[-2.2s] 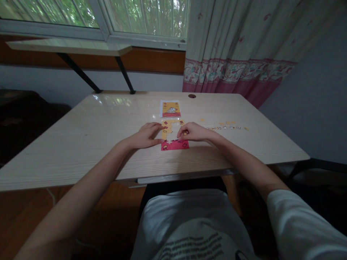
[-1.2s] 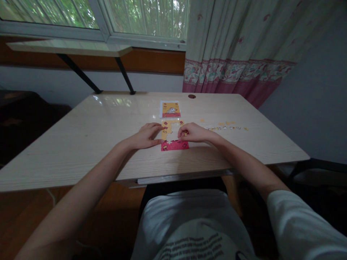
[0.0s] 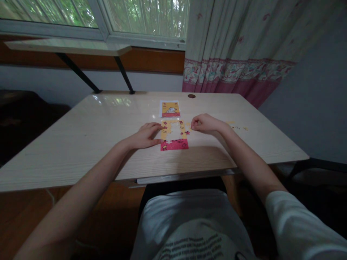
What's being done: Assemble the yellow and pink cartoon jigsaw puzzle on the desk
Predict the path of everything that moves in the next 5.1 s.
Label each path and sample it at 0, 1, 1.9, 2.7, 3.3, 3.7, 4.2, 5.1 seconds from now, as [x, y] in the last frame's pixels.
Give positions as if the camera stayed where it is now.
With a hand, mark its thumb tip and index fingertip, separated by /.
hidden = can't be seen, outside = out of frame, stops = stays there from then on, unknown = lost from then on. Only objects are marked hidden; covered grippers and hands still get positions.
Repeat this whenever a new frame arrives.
red and yellow puzzle piece: [188, 132] [168, 140] stops
left hand: [164, 142]/[166, 129] [165, 148]/[165, 129] [164, 147]/[164, 129] [162, 156]/[166, 142] [162, 152]/[167, 144] [158, 124]/[161, 121] [152, 120]/[160, 116] [153, 121]/[160, 116]
right hand: [194, 129]/[192, 129] [172, 140]/[171, 142] [172, 141]/[170, 140] [188, 148]/[180, 142] [186, 149]/[180, 143] [190, 122]/[186, 118] [182, 119]/[178, 117] [181, 118]/[179, 116]

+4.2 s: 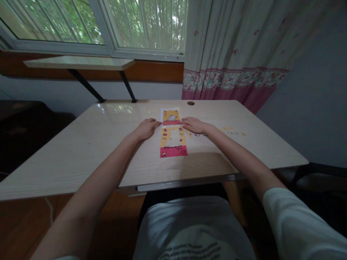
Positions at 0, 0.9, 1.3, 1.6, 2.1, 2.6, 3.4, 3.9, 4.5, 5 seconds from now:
white puzzle piece with black lines: [217, 134] [217, 134] [217, 134] [217, 134] [217, 134] [217, 134] [217, 134] [215, 134] [182, 135] [175, 141]
right hand: [182, 126]/[178, 123] [181, 124]/[178, 123] [182, 125]/[179, 122] [183, 125]/[179, 123] [193, 119]/[192, 122] [218, 131]/[218, 130] [219, 137]/[218, 135] [216, 137]/[215, 135] [182, 135]/[184, 133] [176, 139]/[176, 141]

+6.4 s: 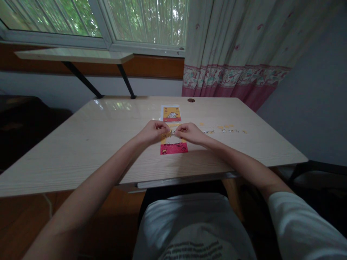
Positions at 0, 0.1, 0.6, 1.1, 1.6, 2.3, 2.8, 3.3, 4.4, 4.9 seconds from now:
white puzzle piece with black lines: [173, 131] [173, 132] [170, 140] stops
left hand: [169, 130]/[168, 132] [168, 133]/[168, 135] [164, 138]/[162, 126] [166, 141]/[161, 125] [165, 141]/[162, 125] [165, 142]/[164, 125] [166, 141]/[162, 124] [165, 141]/[162, 124] [164, 145]/[163, 125] [164, 145]/[163, 125]
right hand: [175, 133]/[175, 136] [175, 133]/[174, 136] [172, 139]/[172, 141] [171, 141]/[172, 142] [171, 141]/[172, 142] [173, 144]/[171, 145] [174, 144]/[171, 144] [174, 144]/[171, 144] [236, 130]/[239, 130] [236, 135]/[239, 131]

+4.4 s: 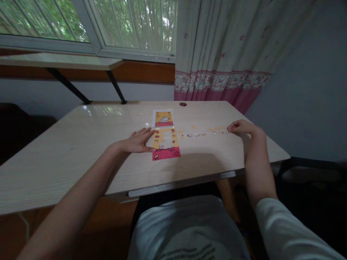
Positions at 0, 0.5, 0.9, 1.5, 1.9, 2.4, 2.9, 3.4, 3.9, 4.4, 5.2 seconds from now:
white puzzle piece with black marks: [228, 131] [228, 132] [215, 127] [171, 136] [167, 135] [163, 135] [166, 138] [165, 146] [165, 146] [165, 141] [163, 137]
left hand: [156, 150]/[155, 130] [156, 151]/[155, 130] [157, 151]/[155, 130] [157, 151]/[155, 131] [160, 133]/[161, 136] [163, 135]/[163, 137] [159, 131]/[159, 131] [160, 145]/[156, 129] [159, 146]/[155, 129] [163, 138]/[163, 133] [165, 137]/[162, 137]
right hand: [226, 132]/[229, 132] [226, 137]/[229, 133] [214, 129]/[217, 128] [173, 137]/[170, 134] [167, 137]/[168, 133] [166, 137]/[164, 132] [168, 138]/[167, 135] [168, 147]/[167, 145] [168, 148]/[167, 145] [168, 143]/[165, 140] [167, 135]/[166, 136]

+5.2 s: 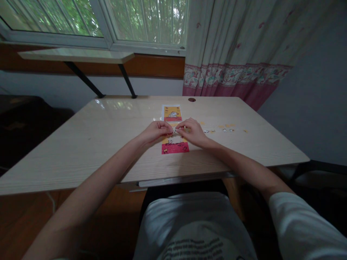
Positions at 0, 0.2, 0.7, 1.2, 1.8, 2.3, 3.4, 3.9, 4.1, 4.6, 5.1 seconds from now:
white puzzle piece with black marks: [174, 131] [175, 130] [175, 128] [180, 139] [179, 140] [177, 133] [177, 134] [178, 132] [177, 131] [175, 137] [186, 136]
left hand: [174, 132]/[171, 131] [174, 130]/[171, 130] [172, 127]/[170, 128] [158, 126]/[160, 126] [162, 130]/[161, 126] [175, 133]/[174, 135] [175, 133]/[174, 135] [175, 130]/[174, 132] [174, 130]/[173, 132] [170, 129]/[170, 131] [168, 128]/[168, 130]
right hand: [176, 130]/[175, 130] [176, 129]/[176, 129] [177, 130]/[177, 126] [181, 141]/[181, 139] [181, 141]/[181, 138] [177, 135]/[178, 132] [177, 136]/[177, 133] [180, 133]/[180, 130] [179, 134]/[179, 131] [177, 138]/[177, 136] [188, 135]/[188, 134]

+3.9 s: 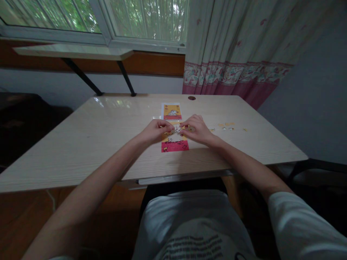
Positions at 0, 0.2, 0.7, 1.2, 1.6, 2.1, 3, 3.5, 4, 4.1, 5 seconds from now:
white puzzle piece with black marks: [177, 130] [177, 130] [175, 136] [185, 134] [200, 139] stops
yellow puzzle piece: [245, 129] [245, 129] [245, 129] [245, 129] [245, 129] [244, 129] [243, 128] [239, 127] [236, 129] [236, 129] hidden
left hand: [175, 128]/[173, 131] [173, 128]/[172, 130] [170, 127]/[170, 129] [167, 127]/[168, 128] stops
right hand: [179, 132]/[179, 128] [179, 132]/[179, 129] [177, 136]/[177, 134] [188, 134]/[188, 132] [202, 140]/[202, 139] [237, 127]/[237, 128] [239, 133]/[243, 130] [238, 133]/[237, 130] [236, 132]/[236, 132] [235, 132]/[235, 131] [232, 135]/[231, 132]

